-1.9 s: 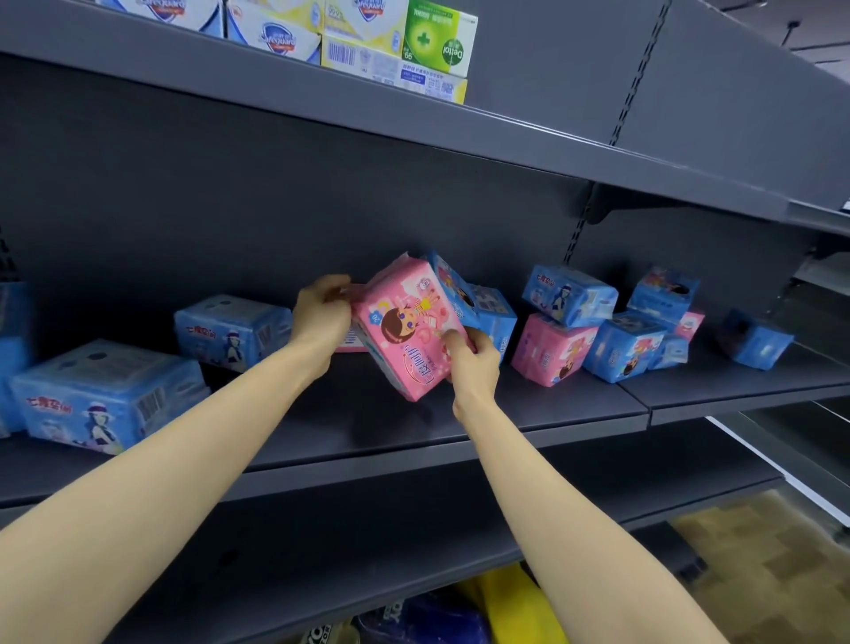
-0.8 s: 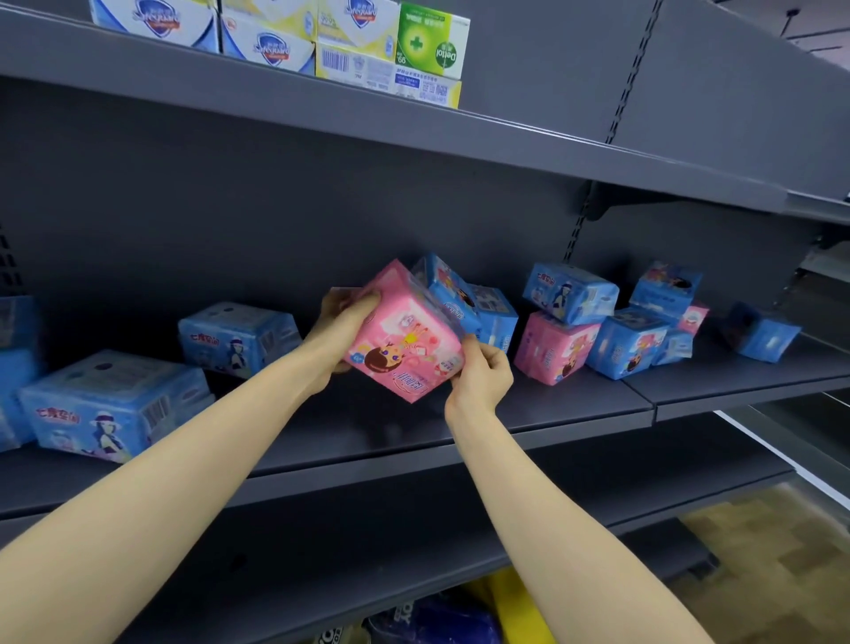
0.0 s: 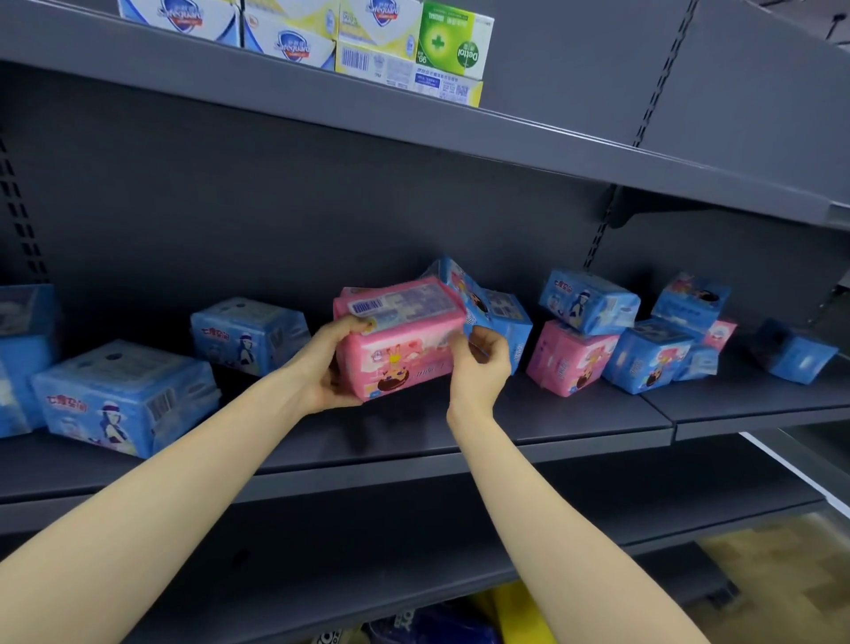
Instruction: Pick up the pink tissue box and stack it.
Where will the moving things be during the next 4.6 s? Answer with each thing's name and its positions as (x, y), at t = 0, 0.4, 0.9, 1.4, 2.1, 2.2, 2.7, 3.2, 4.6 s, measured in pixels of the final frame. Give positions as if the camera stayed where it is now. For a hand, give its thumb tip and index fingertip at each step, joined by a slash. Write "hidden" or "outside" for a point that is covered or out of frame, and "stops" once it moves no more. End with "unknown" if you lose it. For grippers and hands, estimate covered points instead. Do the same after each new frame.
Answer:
pink tissue pack: (401, 339) (379, 282) (378, 311) (381, 359) (321, 345) (307, 344) (242, 384) (175, 462) hidden
left hand: (375, 330)/(371, 341) (375, 302)/(369, 300) (346, 317)/(353, 319) (346, 361)/(339, 312) (305, 346)/(276, 308) (289, 343)/(252, 305) (222, 387)/(200, 336) (148, 491)/(118, 413) unknown
right hand: (454, 329)/(468, 327) (363, 318)/(394, 284) (409, 297)/(407, 302) (435, 321)/(412, 338) (379, 298)/(377, 298) (336, 306)/(357, 290) (256, 382)/(298, 306) (179, 490)/(225, 370) unknown

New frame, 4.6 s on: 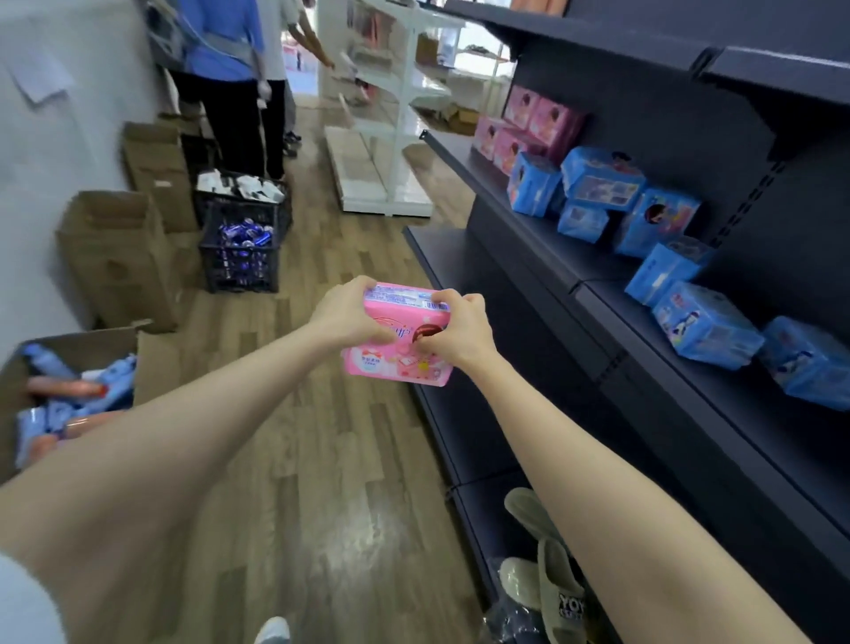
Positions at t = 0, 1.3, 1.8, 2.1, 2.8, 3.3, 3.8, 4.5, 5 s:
pink tissue pack: (400, 333) (245, 280) (279, 244) (308, 218) (302, 196) (279, 166) (300, 152) (355, 146) (383, 118)
left hand: (392, 336)/(375, 284) (237, 281)/(223, 240) (275, 247)/(258, 210) (306, 221)/(288, 189) (300, 197)/(283, 171) (276, 167)/(262, 145) (297, 153)/(291, 133) (352, 145)/(348, 129) (377, 118)/(375, 98)
right hand: (418, 339)/(431, 297) (262, 278)/(275, 245) (293, 242)/(301, 216) (320, 217)/(326, 194) (314, 194)/(318, 174) (289, 165)/(294, 150) (309, 153)/(318, 139) (362, 146)/(371, 135) (388, 123)/(398, 110)

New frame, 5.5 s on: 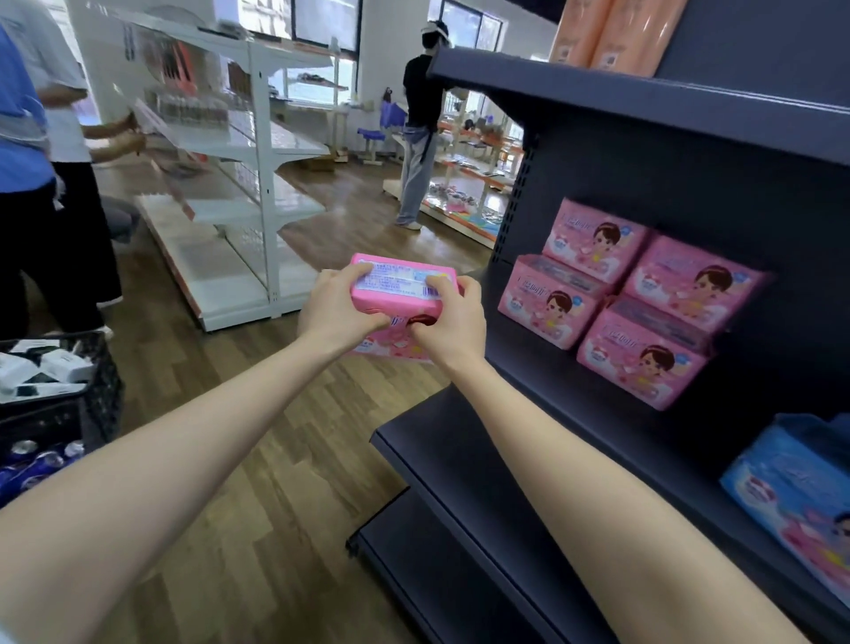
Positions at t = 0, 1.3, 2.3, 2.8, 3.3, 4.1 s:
pink tissue pack: (400, 305) (550, 288) (588, 257) stops
left hand: (386, 317)/(368, 261) (523, 269)/(530, 233) (557, 232)/(571, 189) (555, 241)/(567, 201) (554, 245)/(568, 201) (548, 246)/(567, 198)
right hand: (416, 323)/(429, 278) (539, 286)/(568, 246) (589, 247)/(612, 210) (593, 268)/(605, 226) (596, 260)/(609, 220) (596, 271)/(611, 225)

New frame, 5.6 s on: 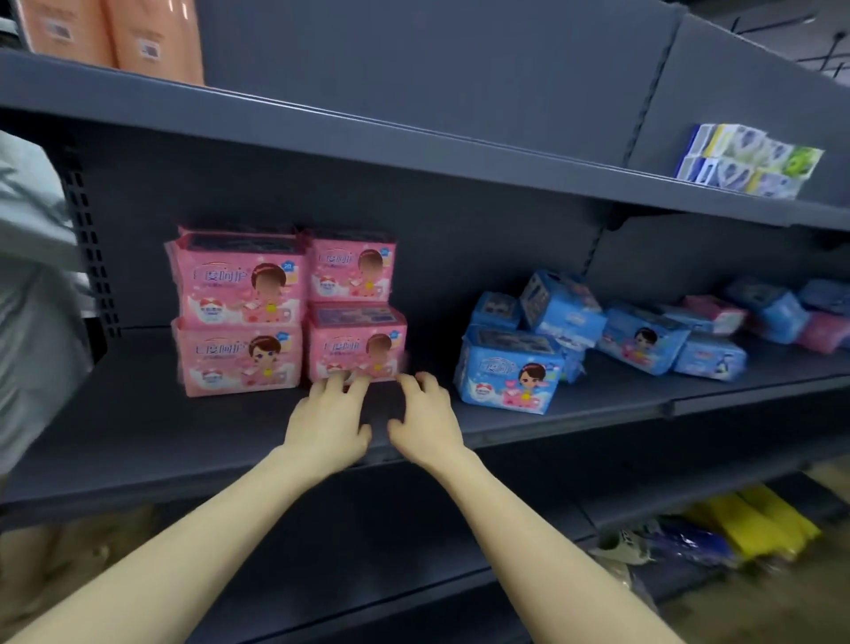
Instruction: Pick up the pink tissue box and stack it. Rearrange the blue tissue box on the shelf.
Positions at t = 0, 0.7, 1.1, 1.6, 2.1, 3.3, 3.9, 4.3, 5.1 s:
left hand: (366, 419)/(366, 366) (525, 446)/(520, 401) (618, 474)/(608, 430) (720, 498)/(715, 455) (806, 511)/(806, 472) (831, 466)/(839, 453) outside outside outside
right hand: (396, 418)/(399, 374) (560, 448)/(558, 402) (665, 485)/(657, 440) (763, 525)/(759, 479) (840, 542)/(843, 505) outside outside outside outside

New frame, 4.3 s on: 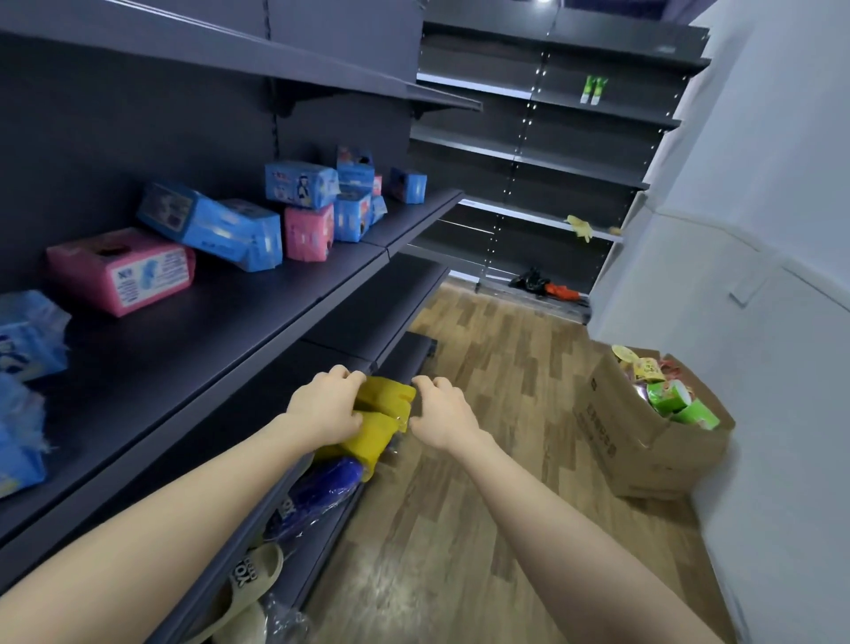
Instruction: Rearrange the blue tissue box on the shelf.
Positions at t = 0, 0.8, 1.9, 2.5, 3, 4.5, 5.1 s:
blue tissue pack: (197, 222) (197, 222) (197, 222) (203, 218) (199, 217) (260, 217) (307, 258)
left hand: (361, 408)/(362, 376) (351, 369)/(349, 336) (231, 285)/(224, 263) (190, 259)/(169, 239) (181, 213)/(179, 216) (262, 220)/(235, 212) (292, 256)/(289, 248)
right hand: (416, 419)/(415, 381) (380, 367)/(378, 333) (244, 291)/(240, 261) (245, 248)/(236, 228) (209, 254)/(208, 189) (280, 243)/(272, 218) (307, 267)/(309, 247)

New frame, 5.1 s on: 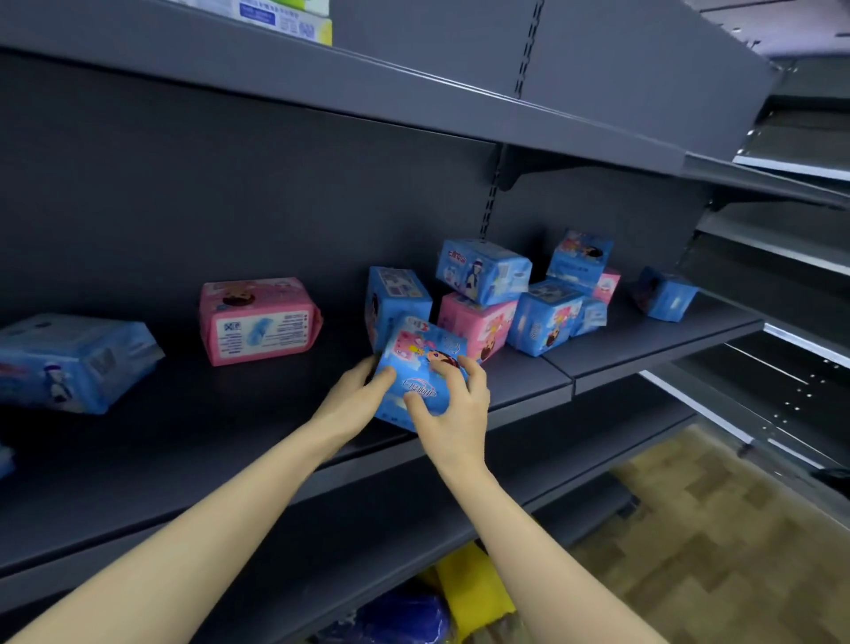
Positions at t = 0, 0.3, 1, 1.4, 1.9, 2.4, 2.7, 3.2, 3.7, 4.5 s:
pink tissue pack: (259, 320) (259, 320) (261, 315) (262, 317) (269, 321) (269, 324) (269, 317) (275, 297) (250, 317) (239, 332)
left hand: (391, 367)/(401, 352) (389, 371)/(396, 354) (253, 345)/(249, 299) (227, 339)/(216, 296) (240, 340)/(215, 284) (245, 339)/(213, 300) (253, 342)/(222, 297) (234, 292)/(227, 292) (218, 323)/(197, 299) (193, 381)/(163, 292)
right hand: (406, 388)/(426, 360) (409, 384)/(424, 352) (288, 341)/(294, 304) (270, 349)/(279, 303) (271, 342)/(290, 290) (269, 327)/(288, 285) (267, 327)/(283, 282) (281, 334)/(300, 278) (277, 344)/(287, 300) (288, 318)/(281, 322)

